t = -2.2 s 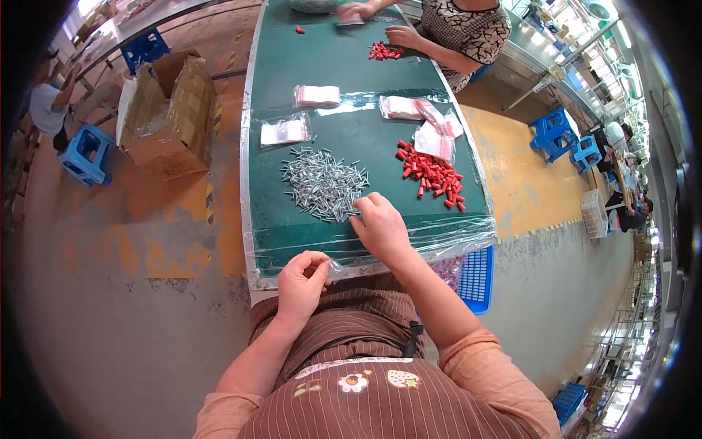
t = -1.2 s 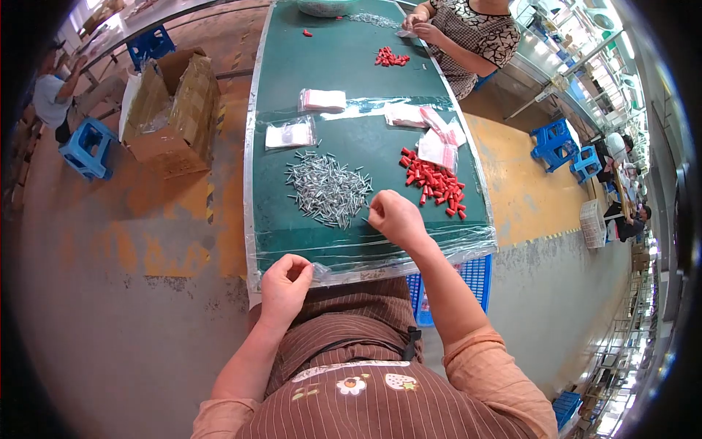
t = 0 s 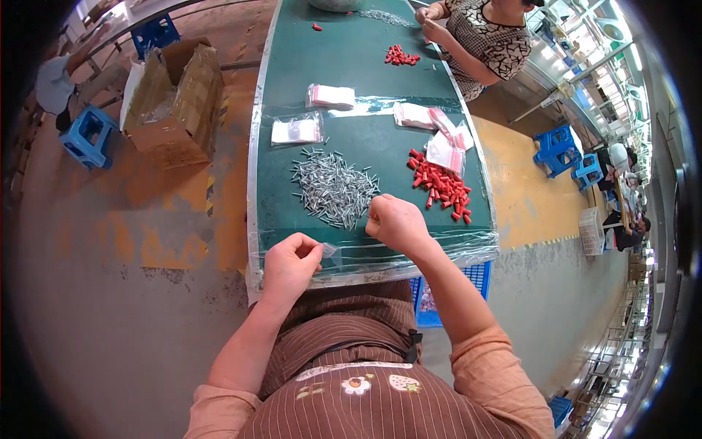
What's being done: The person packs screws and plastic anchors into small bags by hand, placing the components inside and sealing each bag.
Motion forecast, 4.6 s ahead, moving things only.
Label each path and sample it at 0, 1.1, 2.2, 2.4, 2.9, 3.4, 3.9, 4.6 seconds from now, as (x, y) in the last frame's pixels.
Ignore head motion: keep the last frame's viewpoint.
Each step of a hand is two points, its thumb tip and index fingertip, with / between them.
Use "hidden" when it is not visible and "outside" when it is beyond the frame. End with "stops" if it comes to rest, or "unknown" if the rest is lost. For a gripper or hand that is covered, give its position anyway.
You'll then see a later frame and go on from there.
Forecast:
small clear zip bag: (330, 254) (366, 249) (357, 265) (358, 264) (351, 258) (348, 252) (370, 243) (374, 241)
red plastic anchor: hidden hidden (407, 215) (407, 215) (400, 214) (393, 214) (383, 236) hidden
left hand: (319, 246)/(318, 251) (350, 241)/(352, 251) (348, 260)/(344, 266) (349, 260)/(345, 265) (342, 255)/(338, 258) (339, 249)/(334, 252) (368, 238)/(362, 238) (366, 235)/(361, 238)
right hand: (373, 220)/(374, 216) (381, 250)/(378, 250) (417, 220)/(420, 219) (417, 218)/(417, 215) (380, 214)/(383, 208) (381, 218)/(385, 213) (380, 239)/(382, 232) (390, 241)/(391, 239)

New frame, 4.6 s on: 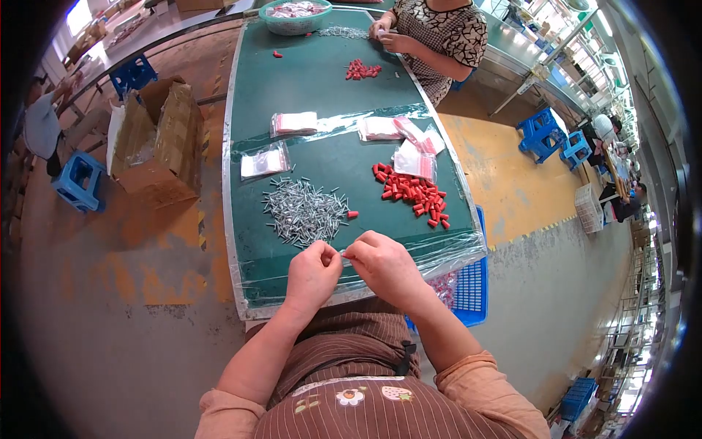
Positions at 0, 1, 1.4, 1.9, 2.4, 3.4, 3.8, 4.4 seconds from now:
small clear zip bag: (343, 261) (331, 258) (332, 255) (336, 262) (348, 264) (386, 283) (399, 287) (421, 298)
red plastic anchor: hidden (326, 258) (327, 255) hidden hidden (394, 293) (413, 295) hidden
left hand: (337, 256)/(333, 259) (321, 258)/(320, 262) (321, 256)/(320, 259) (332, 257)/(330, 261) (345, 268)/(343, 266) (374, 282)/(374, 280) (386, 282)/(386, 282) (418, 304)/(413, 301)
right hand: (357, 260)/(357, 258) (352, 221)/(351, 218) (366, 223)/(362, 219) (343, 260)/(340, 251) (356, 273)/(358, 267) (399, 281)/(400, 265) (411, 288)/(415, 270) (430, 304)/(434, 291)

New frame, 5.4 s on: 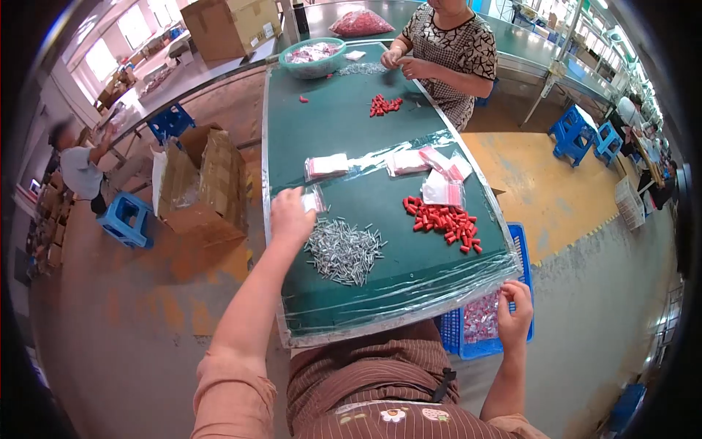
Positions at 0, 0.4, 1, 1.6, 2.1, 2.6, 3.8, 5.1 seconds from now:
stack of small zip bags: (310, 201) (305, 201) (305, 204) (346, 294) (364, 311) (362, 321) (290, 223) (250, 219)
clear plastic wrapper: (314, 200) (308, 200) (307, 203) (345, 294) (361, 309) (354, 321) (233, 253) (192, 208)
left hand: (310, 211)/(298, 189) (303, 209)/(285, 195) (298, 212)/(294, 208) (342, 294)/(340, 284) (352, 309)/(354, 303) (355, 323)/(356, 315) (208, 254)/(215, 255) (203, 209)/(201, 207)
right hand: (505, 297)/(505, 288) (498, 294)/(496, 284) (445, 280)/(444, 268) (363, 290)/(362, 276) (382, 313)/(378, 297) (375, 331)/(371, 315) (290, 214)/(289, 214) (252, 219)/(252, 210)

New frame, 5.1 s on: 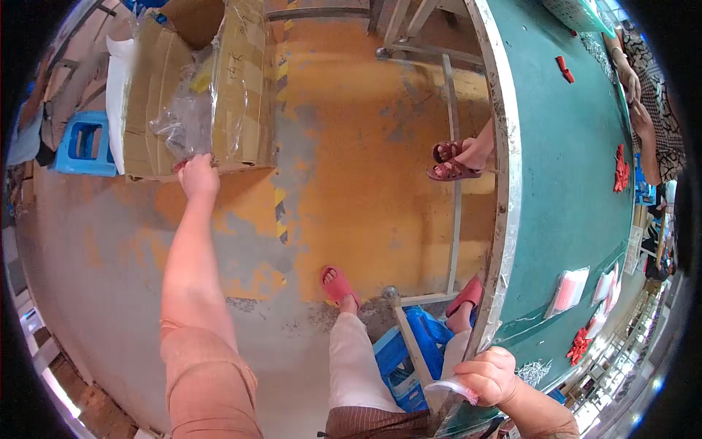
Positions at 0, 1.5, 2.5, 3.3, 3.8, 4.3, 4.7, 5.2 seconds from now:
stack of small zip bags: (452, 389) outside (502, 438) (503, 435) (504, 438) (497, 436) (491, 435) (484, 433)
small clear zip bag: hidden hidden hidden (517, 431) (517, 431) (514, 435) (510, 437) (502, 423)
left hand: (216, 167)/(209, 161) (523, 437)/(529, 420) (512, 431)/(517, 422) (511, 431)/(509, 427) (513, 433)/(511, 433) (511, 438)/(509, 438) (507, 436)/(507, 434) (496, 426)/(497, 426)
right hand: (455, 385)/(463, 378) outside/(536, 433) (521, 429)/(522, 425) (527, 434)/(527, 428) (522, 435)/(521, 429) (519, 433)/(519, 429) outside/(517, 437) (533, 414)/(539, 410)

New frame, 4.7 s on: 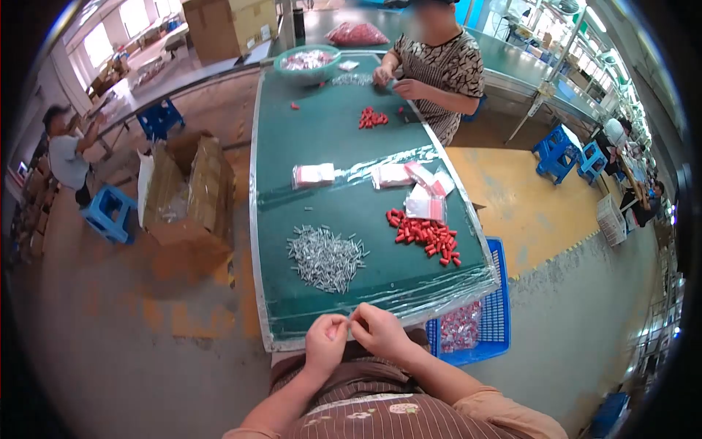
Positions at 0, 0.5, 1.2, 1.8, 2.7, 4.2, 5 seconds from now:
stack of small zip bags: (324, 324) (313, 320) (310, 321) (307, 308) (325, 292) (333, 311) hidden
small clear zip bag: (348, 323) (335, 312) (336, 313) (332, 300) (349, 296) (356, 311) (365, 299)
left hand: (344, 323)/(343, 321) (326, 314)/(327, 313) (326, 311)/(329, 313) (320, 304)/(318, 303) (337, 294)/(336, 295) (345, 309)/(344, 310) (361, 292)/(358, 294)
right hand: (353, 323)/(358, 321) (345, 272)/(347, 264) (353, 257)/(351, 253) (359, 258)/(355, 255) (389, 261)/(386, 257) (399, 249)/(401, 246) (375, 292)/(370, 289)

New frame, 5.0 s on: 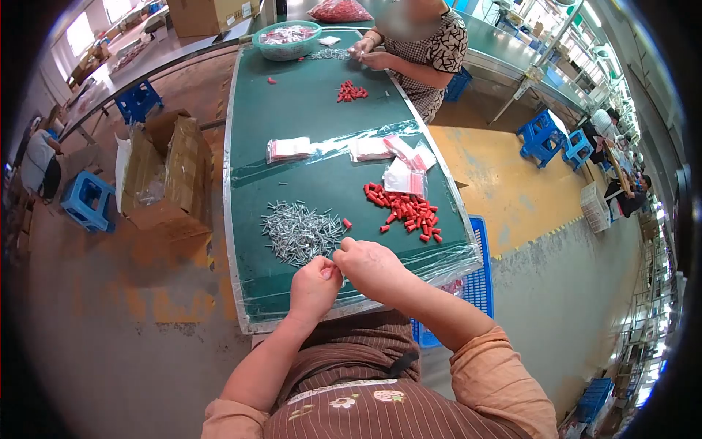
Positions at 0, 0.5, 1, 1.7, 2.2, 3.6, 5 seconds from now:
stack of small zip bags: hidden hidden hidden hidden (321, 284) hidden (339, 297)
small clear zip bag: (341, 277) (341, 275) (339, 275) (333, 283) (346, 278) (360, 284) (359, 297)
left hand: (337, 269)/(334, 272) (335, 266)/(334, 270) (332, 267)/(330, 270) (331, 268)/(332, 274) (347, 283)/(344, 282) (358, 283)/(357, 283) (362, 292)/(360, 294)
right hand: (351, 269)/(346, 266) (351, 270)/(344, 267) (350, 270)/(346, 268) (342, 280)/(343, 277) (353, 281)/(355, 275) (366, 285)/(366, 274) (364, 287)/(361, 283)

